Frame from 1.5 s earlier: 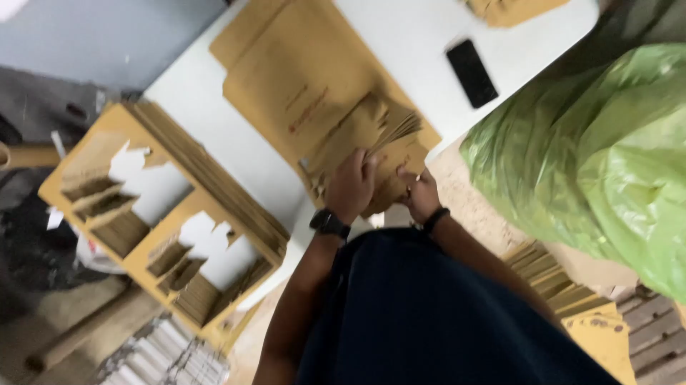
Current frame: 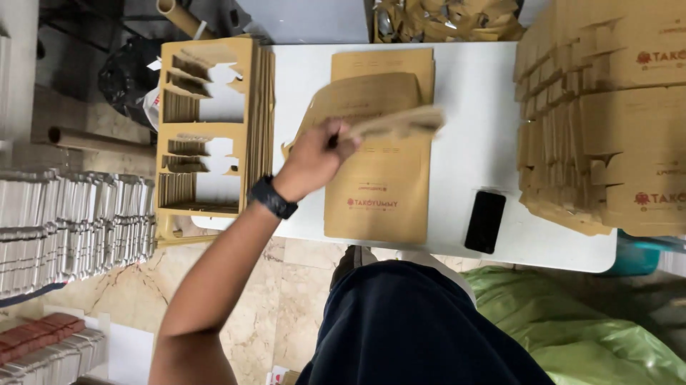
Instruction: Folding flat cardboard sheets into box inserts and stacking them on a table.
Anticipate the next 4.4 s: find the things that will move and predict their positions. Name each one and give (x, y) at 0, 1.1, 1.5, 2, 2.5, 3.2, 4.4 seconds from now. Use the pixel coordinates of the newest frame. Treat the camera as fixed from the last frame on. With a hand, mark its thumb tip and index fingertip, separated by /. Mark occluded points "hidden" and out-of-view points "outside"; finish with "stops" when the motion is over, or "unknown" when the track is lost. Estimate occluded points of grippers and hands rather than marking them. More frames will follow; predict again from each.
stack of die-cut brown cardboard sheets: (359, 112) (322, 131) (326, 129) (317, 132) (330, 128) (333, 155) (331, 154)
left hand: (356, 143)/(355, 145) outside/(360, 197) (219, 359)/(313, 145) (92, 260)/(213, 29) (234, 142)/(197, 91) (354, 184)/(346, 171) (356, 186)/(344, 184)
right hand: (628, 262)/(625, 256) (430, 241)/(462, 220) (414, 226)/(432, 199) (411, 215)/(419, 192) (416, 194)/(423, 184) (380, 172)/(385, 158) (388, 176)/(396, 161)

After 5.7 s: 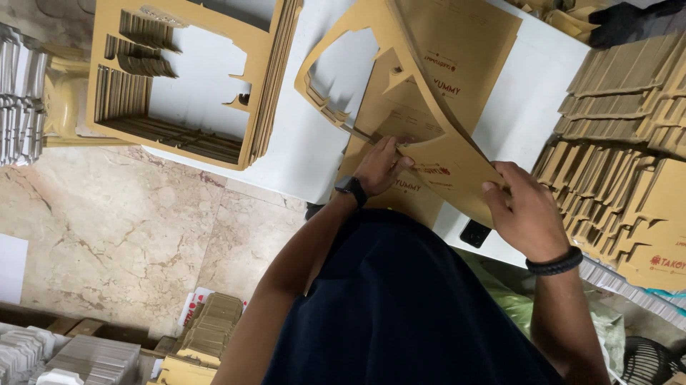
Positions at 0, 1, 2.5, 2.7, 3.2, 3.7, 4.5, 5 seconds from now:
stack of die-cut brown cardboard sheets: (413, 118) (456, 115) (429, 132) (429, 132) (426, 138) (423, 138) (423, 133) (422, 132)
left hand: (412, 158)/(410, 140) (432, 137)/(417, 125) (352, 185)/(341, 176) (362, 181)/(352, 180) (367, 193)/(361, 184) (360, 192)/(358, 182) (354, 191)/(343, 188) (351, 189)/(339, 186)
right hand: (489, 186)/(494, 166) (523, 188)/(541, 148) (446, 182)/(450, 176) (449, 183)/(449, 179) (438, 188)/(444, 182) stops

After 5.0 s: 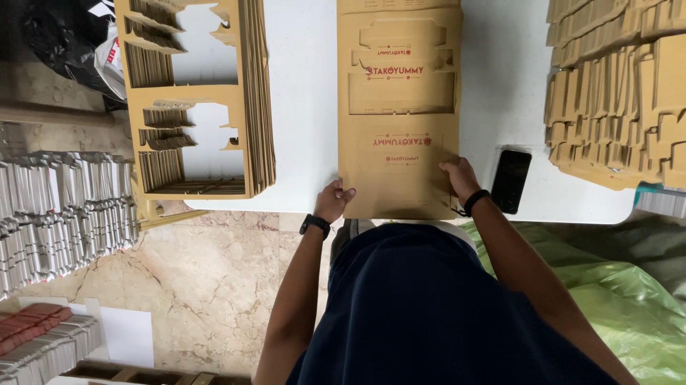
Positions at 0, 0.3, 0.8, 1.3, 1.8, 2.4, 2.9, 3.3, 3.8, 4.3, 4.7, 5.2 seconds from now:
right hand: (431, 160)/(445, 156) (441, 161)/(449, 159) (440, 160)/(449, 158) (438, 160)/(448, 157) (444, 157)/(448, 157) (448, 144)/(450, 152) (450, 142)/(454, 151) (448, 140)/(453, 149) (455, 149)/(469, 151) (345, 196)/(359, 203) (356, 189)/(359, 198) (351, 184)/(356, 193)

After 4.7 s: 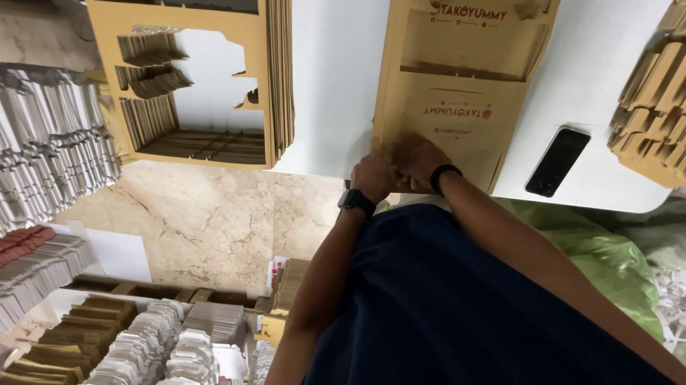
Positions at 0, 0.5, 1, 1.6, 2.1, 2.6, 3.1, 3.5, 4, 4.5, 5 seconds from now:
stack of die-cut brown cardboard sheets: (461, 81) (460, 78) (464, 85) (453, 96) (446, 99) (446, 102) (447, 93) (449, 101) (463, 99) (451, 92) (445, 91)
left hand: (397, 168)/(384, 165) (391, 174)/(378, 178) (391, 183)/(393, 181) (365, 184)/(381, 182) (378, 188)/(389, 194) (363, 182)/(359, 184) (365, 175)/(353, 172) (442, 187)/(449, 157) (443, 180)/(493, 147) (420, 123)/(417, 104) (374, 107)/(363, 93)
right hand: (398, 171)/(401, 183) (396, 170)/(401, 180) (395, 177)/(410, 183) (412, 194)/(429, 204) (408, 193)/(421, 202) (409, 194)/(422, 200) (475, 201)/(471, 207) (471, 196)/(453, 201) (480, 201)/(458, 217) (463, 205)/(447, 212) (481, 201)/(480, 202)

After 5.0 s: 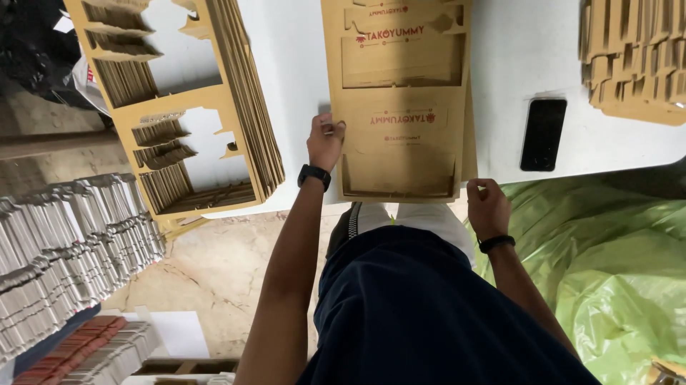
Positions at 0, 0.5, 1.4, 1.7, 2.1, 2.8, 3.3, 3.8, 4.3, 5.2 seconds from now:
left hand: (342, 125)/(331, 116) (346, 115)/(339, 112) (346, 122)/(336, 122) (347, 120)/(336, 121) (344, 115)/(338, 120) (360, 114)/(349, 127) (359, 128)/(353, 134) (344, 135)/(336, 128) (345, 143)/(338, 141) (363, 165)/(343, 146)
right hand: (469, 184)/(472, 186) (454, 157)/(466, 143) (362, 119)/(366, 138) (358, 118)/(363, 137) (357, 121)/(363, 131) (369, 135)/(373, 146) (376, 134)/(382, 146) (358, 120)/(364, 140) (346, 134)/(358, 146) (349, 150)/(357, 159)

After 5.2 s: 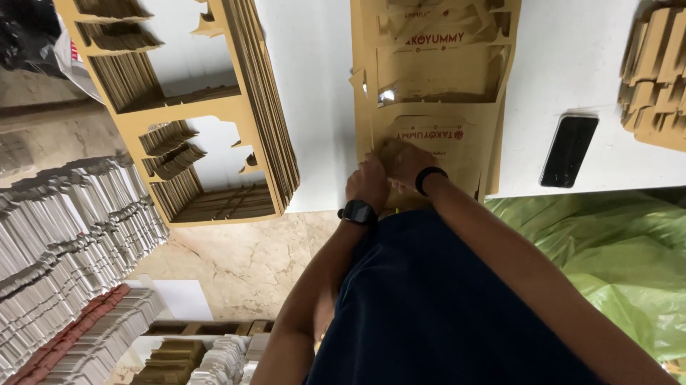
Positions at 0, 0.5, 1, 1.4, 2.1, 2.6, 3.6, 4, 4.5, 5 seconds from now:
stack of die-cut brown cardboard sheets: (435, 108) (432, 109) (430, 110) (427, 108) (437, 109) (440, 104) (431, 114) (430, 121) (437, 112) (443, 109)
left hand: (387, 183)/(367, 160) (382, 174)/(369, 181) (382, 174)/(379, 169) (376, 166)/(368, 172) (366, 149)/(366, 151) (410, 137)/(399, 122) (375, 156)/(363, 145) (393, 150)/(360, 143) (481, 145)/(421, 106) (484, 138)/(425, 101)
right hand: (379, 177)/(387, 186) (388, 181)/(399, 191) (369, 163)/(387, 175) (384, 174)/(393, 186) (394, 148)/(403, 163) (397, 140)/(401, 147) (480, 140)/(490, 137) (484, 146)/(496, 134) (477, 139)/(482, 141) (472, 131)/(482, 135)

